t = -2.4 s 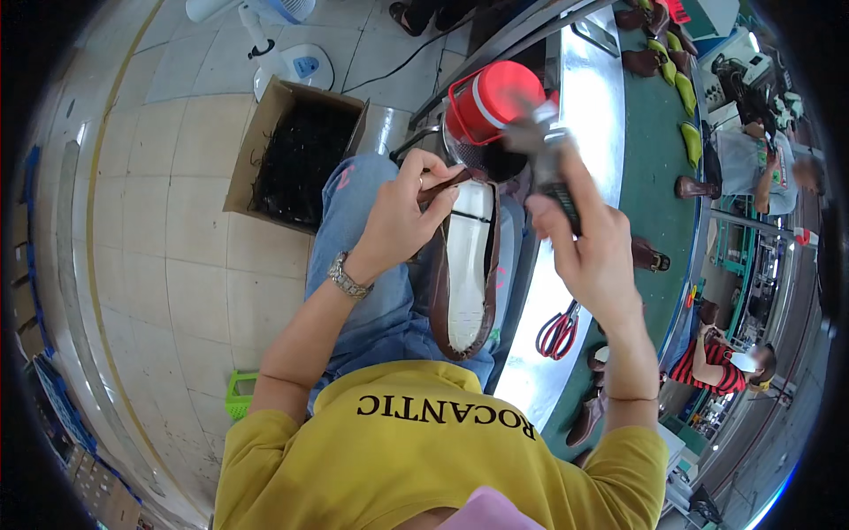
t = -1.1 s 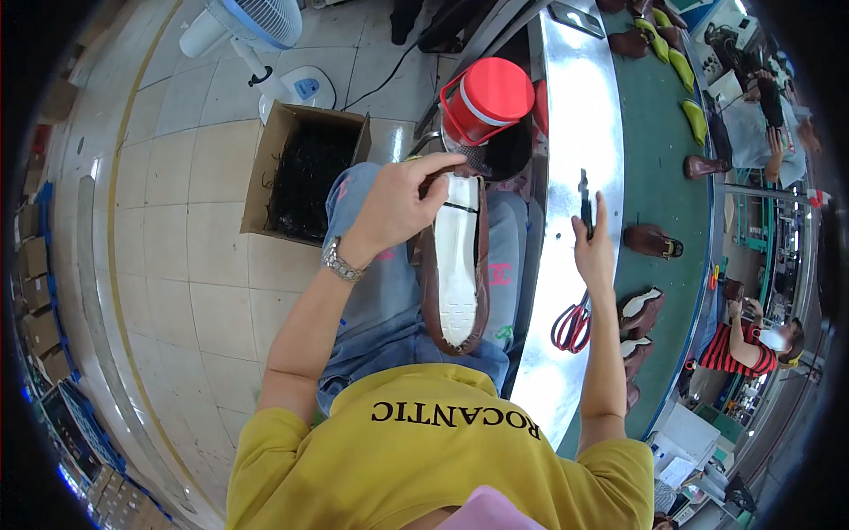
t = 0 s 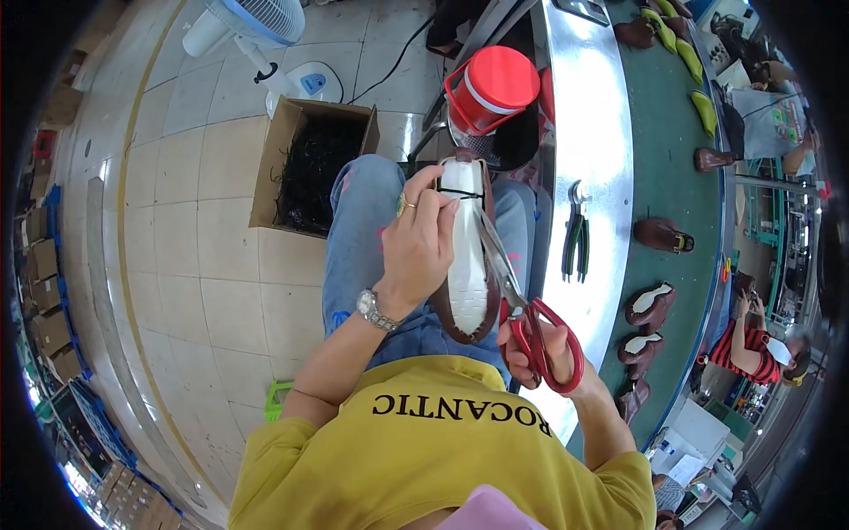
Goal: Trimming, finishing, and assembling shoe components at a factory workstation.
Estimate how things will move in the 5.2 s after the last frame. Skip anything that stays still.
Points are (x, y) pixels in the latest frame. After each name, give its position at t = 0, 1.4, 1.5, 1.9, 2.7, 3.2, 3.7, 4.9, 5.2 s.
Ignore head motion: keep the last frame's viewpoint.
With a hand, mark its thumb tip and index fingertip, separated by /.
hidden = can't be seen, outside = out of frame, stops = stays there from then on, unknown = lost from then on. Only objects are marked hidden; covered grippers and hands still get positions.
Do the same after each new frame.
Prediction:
brown leather boot with white insole: (466, 249) (505, 208) (505, 208) (505, 208) (448, 235) (452, 235) (443, 240) (438, 238) (441, 230)
lasting pliers with dark green handles: (576, 232) (576, 232) (576, 232) (582, 210) (492, 240) (475, 251) (456, 169) (466, 224) (457, 248)
red-handled scissors: (523, 307) (591, 320) (594, 319) stops
thin black band: (459, 193) (231, 131) hidden hidden hidden hidden hidden hidden hidden
left hand: (451, 203)/(443, 202) (245, 99)/(245, 104) (274, 117)/(268, 118) (507, 186)/(513, 152) (423, 224)/(409, 236) (420, 220)/(436, 199) (450, 204)/(445, 182) (422, 236)/(430, 214) (447, 277)/(426, 216)
right hand: (572, 326)/(500, 341) (579, 337)/(595, 331) (592, 322)/(606, 313) (570, 223)/(587, 210) (510, 274)/(496, 216) (496, 283)/(474, 226) (494, 197)/(448, 151) (508, 246)/(433, 195) (502, 269)/(426, 225)

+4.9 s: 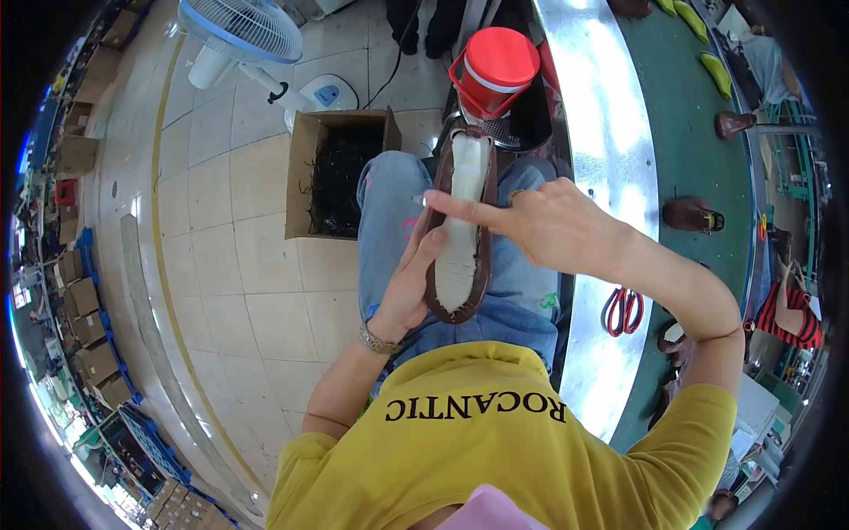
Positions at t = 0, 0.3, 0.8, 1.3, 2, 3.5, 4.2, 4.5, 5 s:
brown leather boot with white insole: (462, 231) (464, 222) (464, 224) (470, 222) (471, 226) (525, 156) (533, 152) stops
lasting pliers with dark green handles: (471, 212) (464, 237) (478, 268) (474, 244) (483, 189) (585, 187) (603, 130) (600, 128) (584, 137)
left hand: (439, 230)/(447, 207) (469, 268)/(443, 211) (481, 298)/(484, 287) (492, 300)/(490, 265) (492, 298)/(489, 268) (518, 188)/(526, 132) (527, 184)/(527, 139) stops
right hand: (522, 230)/(436, 189) (518, 253)/(432, 219) (514, 286)/(439, 271) (513, 263)/(435, 231) (526, 207)/(454, 168) (573, 208)/(570, 164) (601, 162)/(593, 104) (593, 148)/(597, 92) (580, 163)/(583, 105)

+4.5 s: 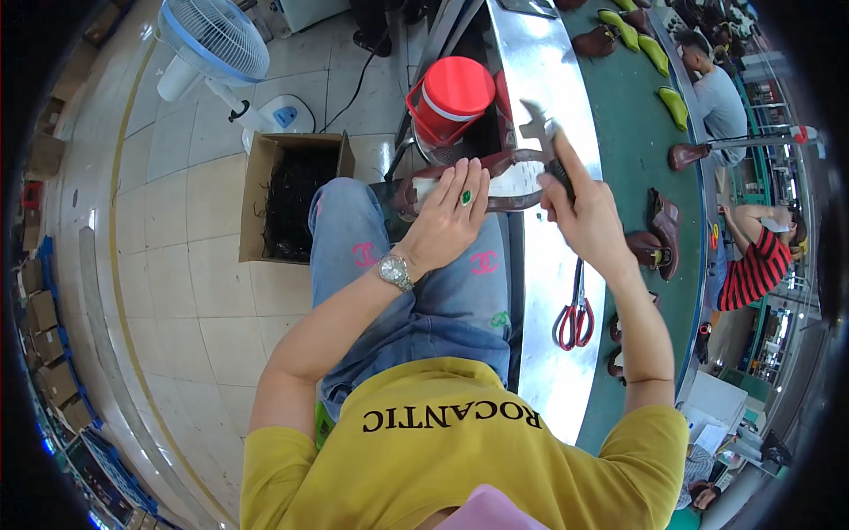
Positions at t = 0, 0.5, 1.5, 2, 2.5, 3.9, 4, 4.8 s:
brown leather boot with white insole: (488, 184) (487, 184) (475, 182) (475, 205) (430, 248) (572, 206) (629, 198) (644, 198)
lasting pliers with dark green handles: (553, 162) (538, 170) (478, 179) (523, 161) (557, 242) (571, 243) stops
left hand: (479, 212)/(481, 171) (478, 208)/(480, 174) (448, 216)/(444, 161) (428, 210)/(385, 116) (443, 257)/(437, 231) (502, 326)/(499, 223) (480, 319)/(476, 231) (466, 291)/(477, 255)
right hand: (546, 181)/(554, 128) (533, 194)/(539, 140) (486, 211)/(483, 154) (525, 196)/(528, 142) (546, 257)/(564, 227) (583, 258)/(605, 231) (637, 225)/(644, 223) (647, 270)/(649, 275)

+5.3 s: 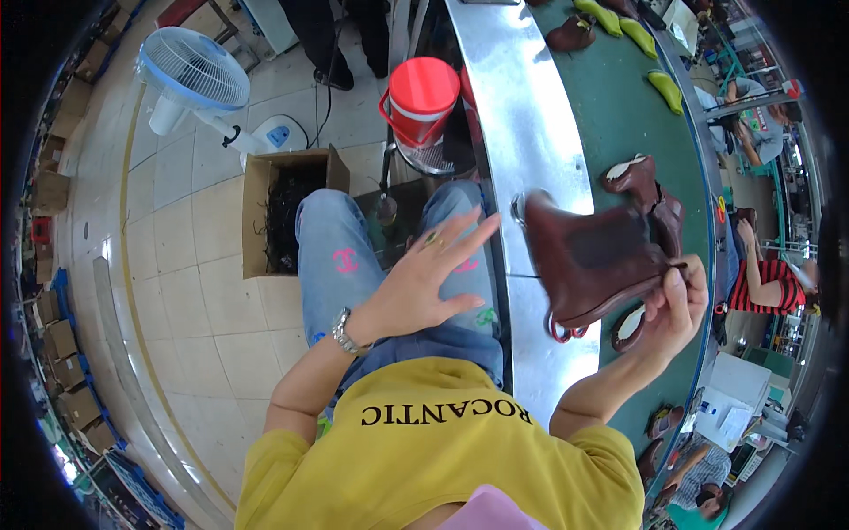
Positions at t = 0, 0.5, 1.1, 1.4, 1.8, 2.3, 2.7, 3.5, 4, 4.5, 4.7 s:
brown leather boot with white insole: (594, 261) (412, 264) (358, 239) (357, 253) (387, 248) (382, 246) (380, 247) (380, 244) (388, 245) (381, 250) (381, 247)
lasting pliers with dark green handles: (519, 212) (519, 212) (536, 236) (540, 227) (445, 226) (418, 205) (418, 199) (383, 162) (381, 135) (375, 175) (373, 156)
thin black band: hidden hidden (342, 276) (345, 239) (372, 215) (363, 209) stops
left hand: (478, 298)/(497, 224) (414, 320)/(401, 233) (359, 286)/(343, 242) (355, 249)/(347, 223) (388, 229)/(361, 194) (366, 176)/(369, 163) (362, 186)/(368, 175) (355, 178)/(342, 169) (358, 186)/(340, 177) (352, 184)/(331, 172) (353, 186)/(331, 173)
right hand: (673, 269)/(671, 271) (425, 185)/(434, 203) (533, 256)/(554, 233) (542, 245)/(552, 233) (457, 248)/(455, 209) (430, 222)/(428, 185) (440, 225)/(428, 179) (427, 181)/(399, 121) (408, 180)/(390, 111) (422, 192)/(376, 148) (405, 192)/(372, 137)

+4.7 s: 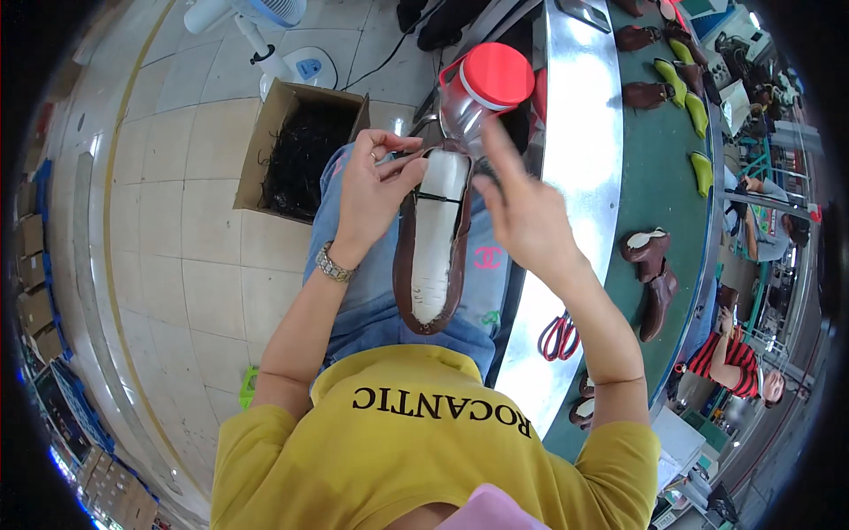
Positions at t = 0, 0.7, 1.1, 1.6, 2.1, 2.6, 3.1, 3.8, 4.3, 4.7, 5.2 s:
lasting pliers with dark green handles: (480, 152) (554, 266) (554, 266) (554, 266) (554, 266) (554, 266) (552, 271) (466, 234) (455, 239) (373, 159) (395, 175)
red-handled scissors: (561, 331) (574, 307) (562, 323) (490, 299) (521, 303) (583, 175) (573, 143) stops
thin black band: (438, 197) (438, 197) (438, 197) (444, 197) (431, 193) (300, 188) hidden hidden hidden hidden hidden
left hand: (423, 165)/(400, 142) (429, 194)/(428, 179) (421, 191)/(417, 188) (425, 196)/(422, 192) (419, 180)/(416, 178) (259, 177)/(276, 158) (322, 148)/(303, 138) (409, 218)/(393, 233) (412, 189)/(433, 171) (438, 191)/(444, 174) (441, 199)/(441, 175)
right hand: (481, 192)/(474, 126) (550, 304)/(572, 289) (550, 338)/(557, 332) (528, 298)/(472, 334) (504, 302)/(497, 321) (581, 184)/(589, 186) (555, 252)/(577, 241) (516, 265)/(488, 209) (487, 271)/(458, 221) (475, 205)/(430, 141) (475, 197)/(430, 145)

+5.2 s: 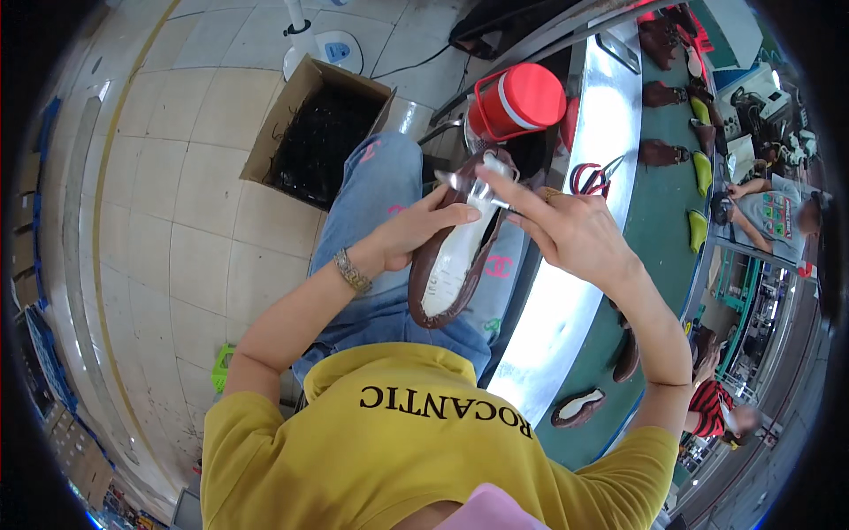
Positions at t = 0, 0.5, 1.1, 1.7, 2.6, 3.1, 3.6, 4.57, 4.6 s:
brown leather boot with white insole: (459, 241) (458, 242) (456, 242) (456, 238) (538, 189) (533, 205) (540, 200) stops
lasting pliers with dark green handles: (494, 196) (497, 231) (490, 250) (482, 251) (655, 263) (609, 270) (671, 241) (629, 212) (620, 212)
left hand: (479, 216)/(476, 191) (460, 229)/(458, 199) (450, 251)/(422, 195) (447, 300)/(449, 285) (563, 168)/(550, 160) (509, 222)/(543, 182) (515, 223)/(542, 186) (520, 216)/(538, 187) (520, 216)/(539, 187)
right hand: (514, 221)/(490, 165) (504, 243)/(479, 187) (495, 265)/(465, 208) (492, 269)/(458, 215) (600, 249)/(606, 217) (551, 258)/(560, 221) (589, 243)/(607, 197) (567, 229)/(595, 184) (564, 232)/(587, 185)

